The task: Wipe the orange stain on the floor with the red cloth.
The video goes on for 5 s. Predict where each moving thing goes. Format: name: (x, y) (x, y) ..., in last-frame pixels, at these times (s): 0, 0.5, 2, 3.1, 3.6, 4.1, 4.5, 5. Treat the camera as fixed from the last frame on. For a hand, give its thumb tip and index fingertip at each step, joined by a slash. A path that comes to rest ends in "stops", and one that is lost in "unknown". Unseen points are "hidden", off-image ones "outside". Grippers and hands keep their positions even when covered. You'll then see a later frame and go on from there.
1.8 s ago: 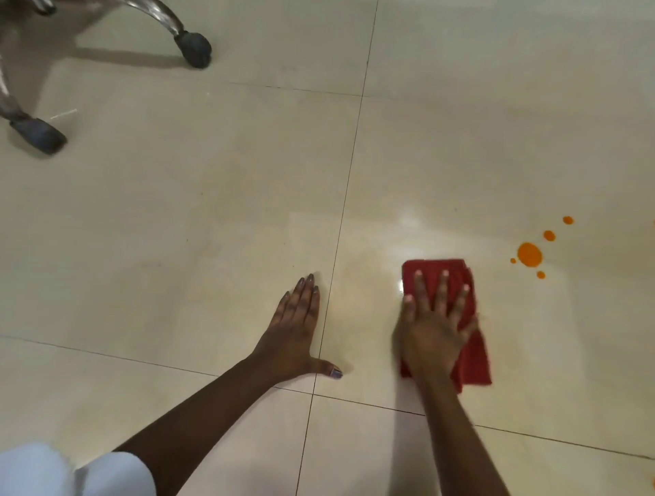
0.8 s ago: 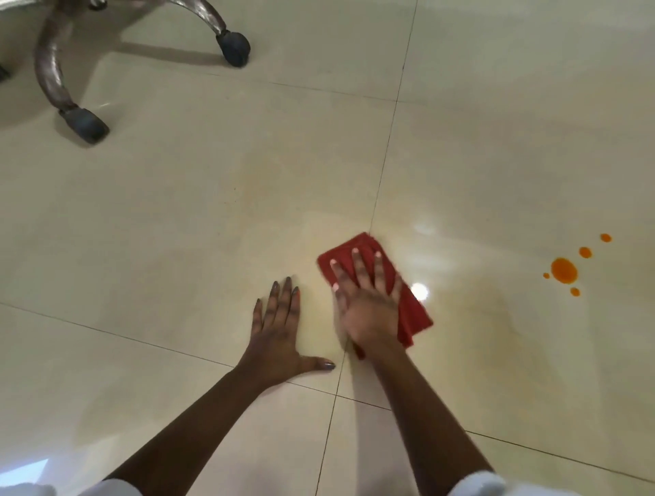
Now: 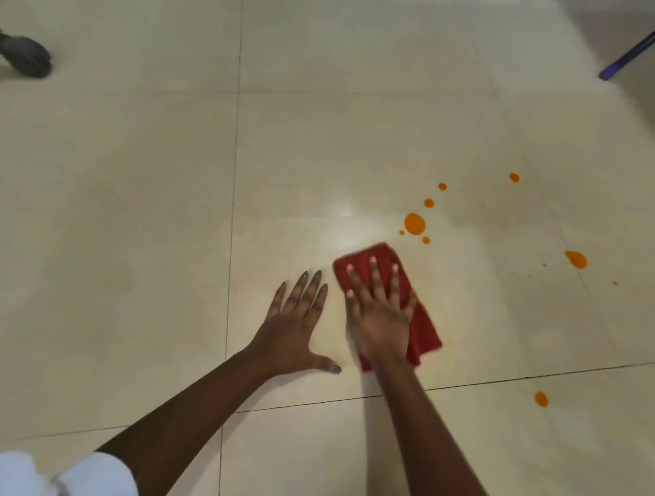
red cloth: (386, 305) (442, 259) (379, 253) (400, 255) (458, 367) (527, 448) (549, 479) (588, 437)
left hand: (344, 365)/(326, 279) (367, 331)/(353, 249) (370, 328)/(351, 244) (325, 316)/(296, 240) (368, 385)/(353, 298) (381, 394)/(359, 298) (418, 465)/(418, 353) (408, 454)/(418, 356)
right hand: (350, 293)/(353, 262) (414, 243)/(419, 218) (349, 243)/(352, 215) (375, 236)/(383, 211) (429, 341)/(440, 312) (499, 410)/(519, 383) (516, 441)/(537, 411) (557, 405)/(568, 374)

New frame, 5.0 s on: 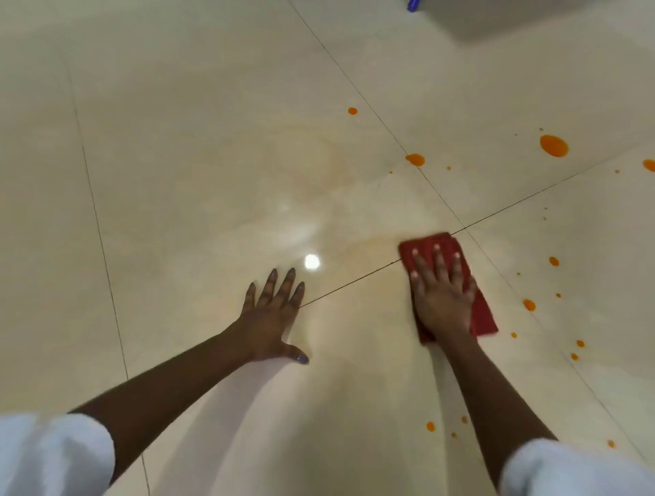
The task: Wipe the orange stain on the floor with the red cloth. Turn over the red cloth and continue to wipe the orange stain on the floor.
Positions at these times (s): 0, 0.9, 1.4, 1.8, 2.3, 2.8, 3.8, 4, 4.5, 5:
red cloth: (444, 288) (488, 408) (509, 428) (522, 437) (495, 425) (530, 407) (613, 467) (615, 468) outside (598, 473)
left hand: (309, 359)/(301, 280) (351, 446)/(358, 347) (369, 471)/(369, 352) (358, 485)/(358, 369) (358, 489)/(362, 377) (426, 467)/(443, 366) (453, 451)/(455, 364) (470, 441)/(465, 366) (645, 446)/(617, 447) (541, 477)/(526, 447)
right hand: (416, 274)/(420, 248) (450, 385)/(461, 353) (468, 401)/(482, 369) (484, 410)/(493, 375) (457, 408)/(459, 371) (494, 391)/(493, 355) (583, 452)/(564, 409) (621, 448)/(608, 408) (606, 494)/(589, 472) (599, 448)/(615, 448)

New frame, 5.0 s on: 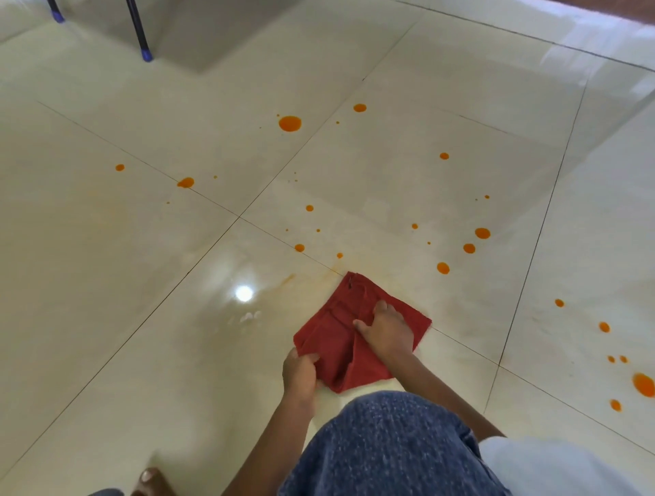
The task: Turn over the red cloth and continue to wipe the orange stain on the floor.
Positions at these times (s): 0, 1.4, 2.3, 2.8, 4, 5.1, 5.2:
red cloth: (360, 333) (377, 273) (340, 287) (342, 245) (414, 280) (529, 387) (526, 352)
left hand: (318, 359)/(314, 345) (351, 294)/(354, 292) (294, 330)/(262, 283) (278, 332)/(238, 269) (354, 347)/(324, 280) (445, 373)/(431, 296) (450, 376)/(445, 300)
right hand: (358, 317)/(375, 311) (400, 316)/(383, 304) (306, 295)/(297, 276) (316, 240)/(313, 220) (387, 264)/(395, 242) (513, 353)/(535, 336) (508, 321)/(528, 304)

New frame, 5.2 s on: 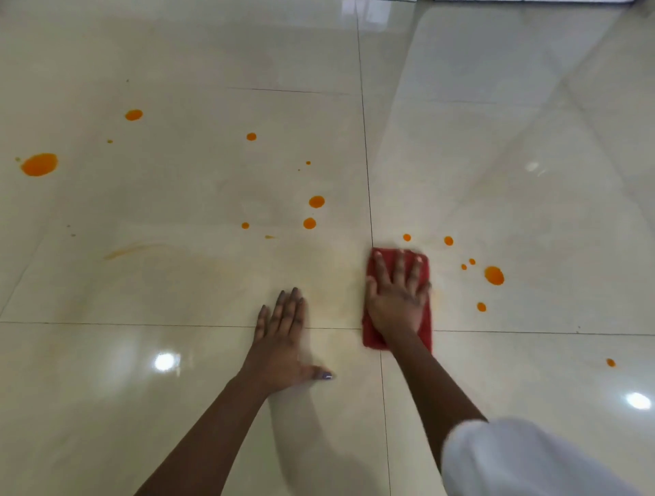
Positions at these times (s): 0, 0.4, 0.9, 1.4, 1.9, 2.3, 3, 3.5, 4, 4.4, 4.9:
red cloth: (397, 300) (433, 308) (457, 310) (474, 355) (592, 367) (609, 382) (552, 326) (523, 306) (462, 264) (488, 296) (472, 329)
left hand: (336, 371)/(299, 292) (358, 372)/(325, 291) (385, 368)/(360, 286) (439, 386)/(421, 294) (468, 378)/(449, 287) (477, 376)/(450, 288) (480, 375)/(450, 290) (427, 333)/(396, 261) (394, 314)/(360, 247) (394, 313)/(360, 246) (408, 320)/(378, 247)
right hand: (370, 279)/(381, 252) (405, 283)/(411, 258) (430, 288)/(434, 262) (444, 328)/(442, 299) (570, 332)/(582, 309) (584, 348)/(593, 323) (525, 297)/(530, 272) (500, 275)/(510, 255) (440, 238)/(448, 218) (462, 271)/(461, 252) (441, 302)/(449, 274)

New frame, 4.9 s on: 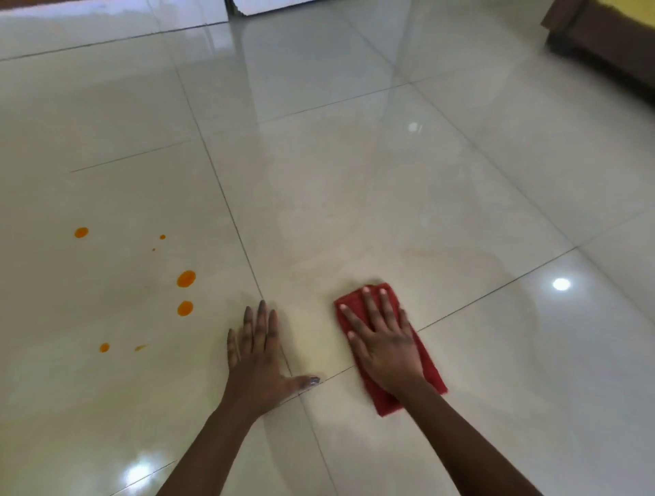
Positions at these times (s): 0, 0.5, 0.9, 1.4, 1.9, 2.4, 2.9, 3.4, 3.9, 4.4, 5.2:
red cloth: (389, 348) (395, 265) (469, 314) (452, 290) (363, 324) (289, 333) (244, 328) (206, 348) (163, 341) (139, 338) (87, 350)
left hand: (323, 375)/(268, 305) (350, 371)/(301, 302) (350, 370)/(301, 303) (349, 372)/(300, 303) (312, 379)/(262, 325) (198, 420)/(129, 381) (119, 454)/(97, 382) (113, 419)/(63, 360) (91, 412)/(36, 355) (89, 405)/(53, 368) (67, 419)/outside
right hand: (352, 332)/(348, 301) (367, 251)/(368, 229) (435, 293)/(435, 268) (422, 270)/(423, 246) (329, 316)/(314, 292) (251, 330)/(236, 307) (202, 329)/(189, 302) (174, 332)/(183, 296) (128, 346)/(126, 313) (106, 350)/(93, 320) (49, 364)/(37, 334)

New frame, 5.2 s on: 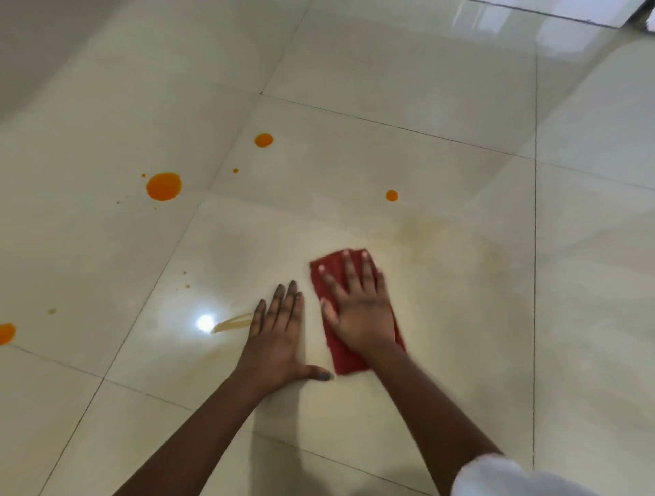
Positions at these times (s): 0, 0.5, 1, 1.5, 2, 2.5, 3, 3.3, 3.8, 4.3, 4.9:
red cloth: (355, 310) (304, 381) (290, 357) (262, 313) (330, 282) (378, 247) (389, 201) (415, 242) (414, 214) (332, 251) (325, 228)
left hand: (335, 371)/(295, 286) (245, 402)/(185, 330) (217, 417)/(141, 352) (217, 414)/(140, 351) (261, 367)/(204, 298) (310, 326)/(266, 259) (321, 304)/(273, 240) (319, 301)/(271, 238) (322, 301)/(270, 239) (295, 300)/(259, 250) (256, 273)/(226, 225)
right hand: (327, 301)/(327, 267) (273, 379)/(263, 342) (261, 355)/(248, 325) (234, 313)/(222, 290) (303, 275)/(297, 248) (355, 236)/(356, 208) (369, 189)/(372, 164) (391, 234)/(384, 211) (391, 204)/(386, 182) (303, 236)/(299, 210) (293, 214)/(298, 186)

